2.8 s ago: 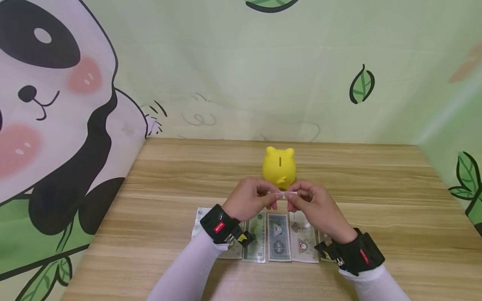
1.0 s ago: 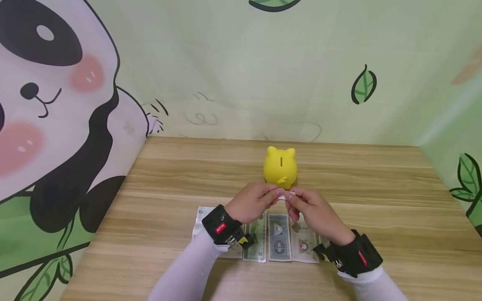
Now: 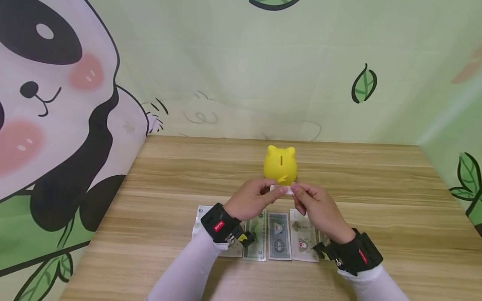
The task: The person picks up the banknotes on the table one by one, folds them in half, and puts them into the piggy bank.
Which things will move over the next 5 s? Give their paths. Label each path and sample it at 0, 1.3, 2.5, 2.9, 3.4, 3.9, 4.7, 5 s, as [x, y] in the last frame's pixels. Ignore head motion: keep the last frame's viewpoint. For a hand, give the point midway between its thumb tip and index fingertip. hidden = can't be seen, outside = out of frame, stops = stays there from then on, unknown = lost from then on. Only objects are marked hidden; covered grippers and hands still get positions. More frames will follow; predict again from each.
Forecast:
pale pink banknote: [282, 190] [285, 190] [282, 188] [282, 188] [286, 189] [289, 182] [305, 173] [300, 176]
left hand: [274, 192] [274, 191] [280, 193] [280, 193] [277, 190] [274, 187] [285, 176] [283, 177]
right hand: [286, 192] [284, 191] [282, 189] [283, 189] [284, 190] [294, 183] [308, 175] [301, 178]

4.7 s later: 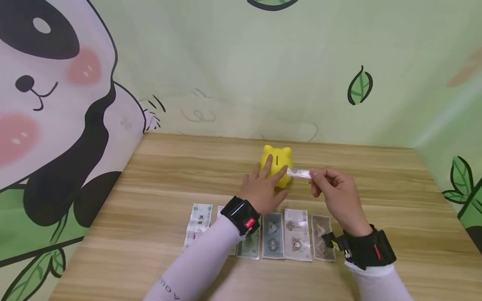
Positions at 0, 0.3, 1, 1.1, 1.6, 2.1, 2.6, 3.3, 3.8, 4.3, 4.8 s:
pale pink banknote: [300, 173] [295, 176] [301, 177] [301, 177] [301, 177] [293, 177] [282, 171] [276, 164] [277, 165] hidden hidden
yellow piggy bank: [276, 166] [276, 166] [276, 166] [276, 166] [275, 169] [275, 175] stops
left hand: [281, 175] [279, 177] [279, 175] [279, 173] [281, 176] [281, 185] stops
right hand: [303, 175] [296, 177] [302, 178] [301, 178] [301, 178] [294, 172] [281, 162] [269, 156] [269, 160] [270, 170] [270, 171]

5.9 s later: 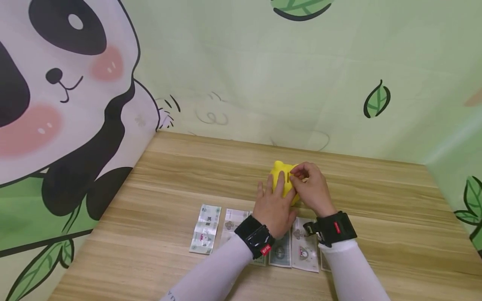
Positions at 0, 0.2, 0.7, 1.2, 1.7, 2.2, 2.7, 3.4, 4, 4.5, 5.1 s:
white and light green banknote: [206, 229] [206, 229] [206, 229] [206, 229] [206, 229] [206, 229] [206, 229] [212, 229] [210, 227] [224, 222] [253, 216]
right hand: [285, 173] [285, 171] [285, 166] [285, 167] [274, 178] [250, 194] [226, 212] [223, 217] [224, 215] [231, 212] [254, 205]

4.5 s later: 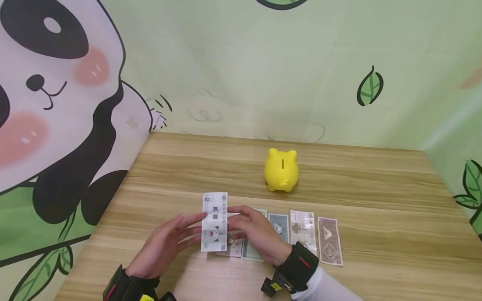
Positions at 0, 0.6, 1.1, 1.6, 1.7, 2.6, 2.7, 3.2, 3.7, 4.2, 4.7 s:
white and light green banknote: [215, 222] [243, 214] [270, 201] [282, 188] [282, 187] [282, 189] [281, 192] [281, 195] [284, 199] [285, 196] [279, 189]
left hand: [196, 209] [226, 200] [256, 196] [264, 188] [265, 187] [269, 188] [268, 187] [267, 185] [266, 186] [268, 189] [262, 184]
right hand: [227, 210] [249, 202] [272, 190] [285, 179] [287, 179] [283, 188] [283, 187] [283, 186] [283, 184] [284, 182] [283, 187]

